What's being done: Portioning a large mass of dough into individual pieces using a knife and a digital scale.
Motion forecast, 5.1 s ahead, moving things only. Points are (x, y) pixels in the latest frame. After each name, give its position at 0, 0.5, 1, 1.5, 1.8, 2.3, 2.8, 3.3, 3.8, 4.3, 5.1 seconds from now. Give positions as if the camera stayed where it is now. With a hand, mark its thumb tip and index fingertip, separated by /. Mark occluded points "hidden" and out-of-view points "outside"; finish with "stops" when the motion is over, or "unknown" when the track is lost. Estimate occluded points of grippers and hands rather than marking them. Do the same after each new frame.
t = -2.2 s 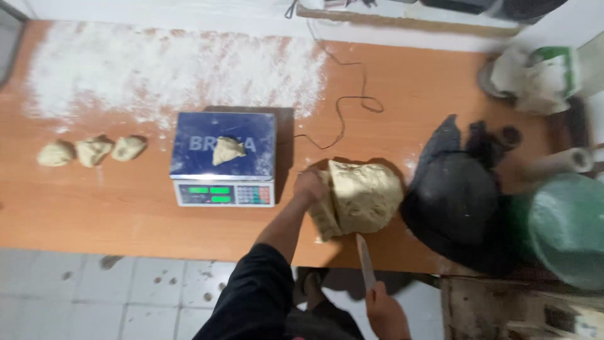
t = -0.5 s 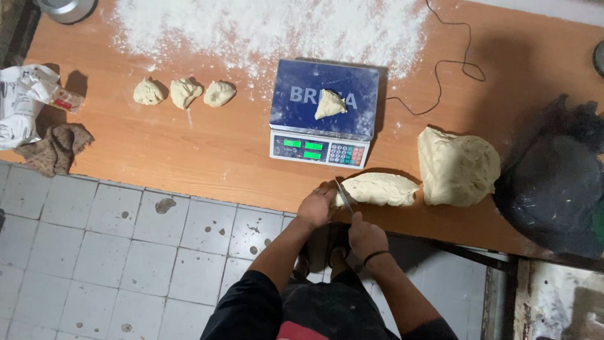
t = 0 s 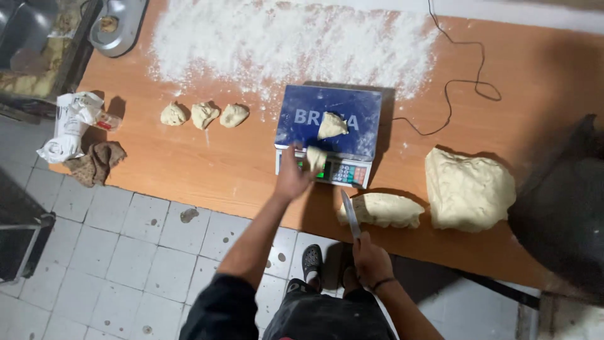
kitchen knife: (351, 216) (386, 225) (376, 224) (375, 221) (359, 220) (333, 158) (314, 139) (386, 208) (378, 194) (364, 176) (315, 154)
small dough portion: (331, 126) (331, 126) (331, 126) (331, 126) (331, 126) (331, 126) (331, 126) (331, 126) (331, 126) (331, 126) (313, 123)
left hand: (319, 171)/(303, 149) (334, 153)/(329, 137) (346, 214)/(345, 208) (341, 217)/(335, 208) (323, 186)/(319, 184) (315, 139)/(313, 138) (296, 141)/(294, 136) (349, 209)/(347, 208) (342, 216)/(339, 211) (326, 155)/(325, 149) (301, 129)/(299, 126)
right hand: (356, 243)/(363, 243) (390, 256)/(393, 250) (387, 253)/(392, 253) (383, 250)/(388, 250) (360, 247)/(367, 249) (341, 182)/(349, 175) (330, 170)/(336, 157) (387, 236)/(391, 239) (381, 223)/(385, 226) (367, 202)/(372, 203) (324, 177)/(330, 178)

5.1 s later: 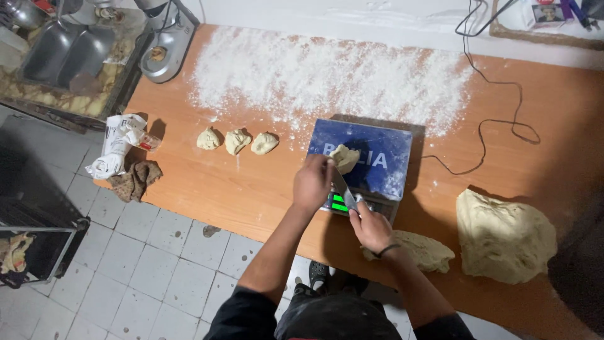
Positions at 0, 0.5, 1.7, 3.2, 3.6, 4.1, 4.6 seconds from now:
kitchen knife: (343, 191) (423, 232) (312, 171) (409, 246) (390, 254) (377, 249) (412, 283)
small dough portion: (343, 159) (345, 157) (314, 156) (293, 145) stops
small dough portion: hidden hidden hidden hidden hidden (367, 258) (350, 161)
left hand: (333, 169)/(331, 164) (373, 242)/(370, 240) (298, 134)/(311, 136) (378, 259)/(380, 227) (376, 260)/(379, 243) (368, 268)/(370, 248) (361, 178)/(353, 155)
right hand: (351, 214)/(357, 215) (419, 259)/(420, 258) (310, 197)/(320, 202) (401, 273)/(405, 285) (395, 283)/(400, 290) (386, 289)/(389, 276) (404, 308)/(412, 312)

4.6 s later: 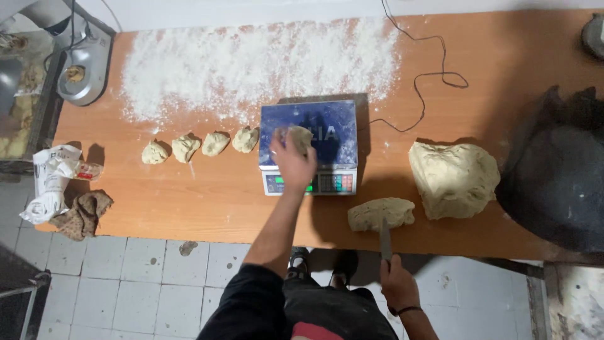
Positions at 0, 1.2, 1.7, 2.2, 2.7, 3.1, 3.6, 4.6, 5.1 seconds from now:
kitchen knife: (385, 241) (368, 212) (343, 219) (375, 237) (383, 242) (388, 237) (371, 235) (262, 202) (290, 200)
small dough portion: (300, 140) (296, 138) (296, 138) (296, 138) (296, 138) (296, 138) (296, 138) (134, 164) (143, 172)
left hand: (312, 153)/(299, 132) (349, 219)/(347, 211) (337, 225)/(335, 218) (297, 140)/(288, 136) (347, 230)/(342, 218) (344, 223)/(341, 218) (338, 220)/(341, 213) (131, 163)/(125, 159) (151, 183)/(140, 174)
right hand: (382, 266)/(390, 267) (373, 237)/(380, 240) (355, 253)/(358, 249) (375, 266)/(379, 268) (380, 271)/(385, 272) (385, 266)/(390, 261) (371, 265)/(374, 263) (266, 226)/(271, 226) (289, 225)/(296, 226)

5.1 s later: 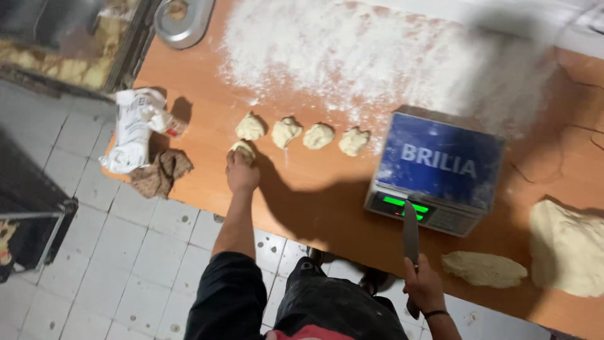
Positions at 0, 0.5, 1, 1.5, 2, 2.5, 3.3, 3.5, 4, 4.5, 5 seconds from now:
kitchen knife: (410, 233) (499, 275) (477, 264) (494, 313) (509, 305) (521, 314) (458, 275) (469, 276) (478, 285) (466, 280) (493, 302)
long strip of dough: (484, 269) (484, 269) (505, 275) (532, 287) (532, 287) (514, 276) (508, 281) stops
small dough portion: hidden hidden hidden (491, 261) (482, 181) stops
left hand: (251, 165)/(241, 151) (455, 281)/(462, 251) (462, 279)/(470, 268) (485, 262)/(477, 236) (490, 255)/(491, 252) (473, 269)/(484, 259) (456, 275)/(455, 272) (449, 274)/(451, 266) (459, 276)/(459, 266) (477, 264)/(467, 253) (478, 175)/(459, 140)
right hand: (407, 262)/(409, 262) (494, 305)/(496, 314) (486, 309)/(483, 303) outside (502, 337)/outside outside (476, 315)/(475, 304) (489, 313)/(489, 305) (494, 324)/(493, 318) (477, 312)/(479, 305) (490, 333)/(497, 335)

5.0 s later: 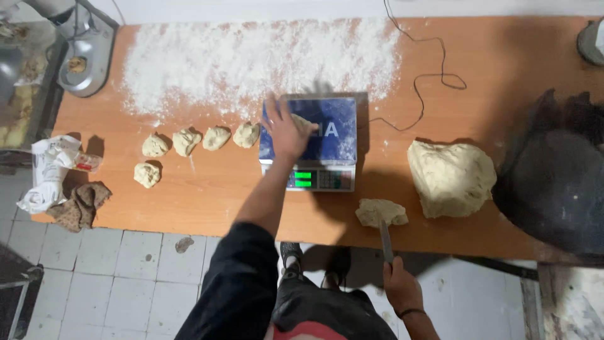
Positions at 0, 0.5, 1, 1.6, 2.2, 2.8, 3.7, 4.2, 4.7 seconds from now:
kitchen knife: (385, 241) (400, 246) (396, 246) (355, 217) (259, 214) (252, 219) (389, 208) (376, 211) (390, 236)
long strip of dough: (381, 212) (385, 215) (381, 217) (382, 213) (382, 213) (382, 213) (387, 217) (389, 214) (396, 215)
small dough portion: (302, 126) (302, 126) (302, 126) (294, 121) (166, 207) (157, 165) (175, 175) stops
left hand: (314, 129)/(287, 104) (373, 214)/(365, 197) (363, 216)/(356, 211) (305, 133)/(300, 118) (175, 200)/(179, 200) (170, 168)/(158, 152) (375, 228)/(371, 203) (372, 224)/(368, 204) (340, 167)/(321, 137)
right hand: (386, 269)/(394, 270) (400, 277)/(407, 276) (397, 274)/(402, 278) (356, 244)/(361, 251) (268, 237)/(275, 234) (257, 243)/(266, 244) (395, 237)/(400, 241) (393, 251)/(388, 238) (395, 266)/(402, 266)

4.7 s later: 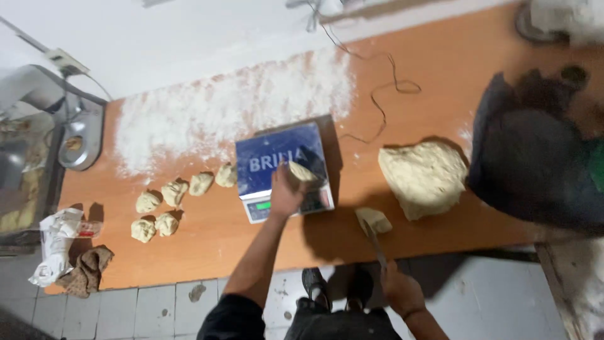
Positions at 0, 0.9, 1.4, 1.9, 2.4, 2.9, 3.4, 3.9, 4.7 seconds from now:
kitchen knife: (374, 243) (415, 256) (394, 239) (351, 249) (354, 244) (377, 250) (378, 245) (369, 245) (292, 230)
long strip of dough: (375, 221) (382, 236) (355, 232) (353, 233) (349, 231) (349, 231) (352, 233) stops
small dough portion: (301, 172) (287, 164) (287, 164) (287, 164) (287, 164) (287, 164) (287, 164) (287, 164) (188, 199)
left hand: (306, 186)/(282, 163) (375, 245)/(373, 228) (340, 238)/(333, 226) (333, 242)/(332, 234) (291, 192)/(297, 195) (302, 202)/(305, 204) (334, 234)/(332, 228) (317, 213)/(314, 198) (190, 195)/(191, 191)
right hand: (384, 272)/(391, 270) (413, 281)/(418, 284) (396, 267)/(402, 272) (364, 274)/(369, 271) (363, 270)/(372, 270) (381, 282)/(389, 284) (385, 276)/(393, 276) (375, 274)/(381, 268) (294, 255)/(300, 258)

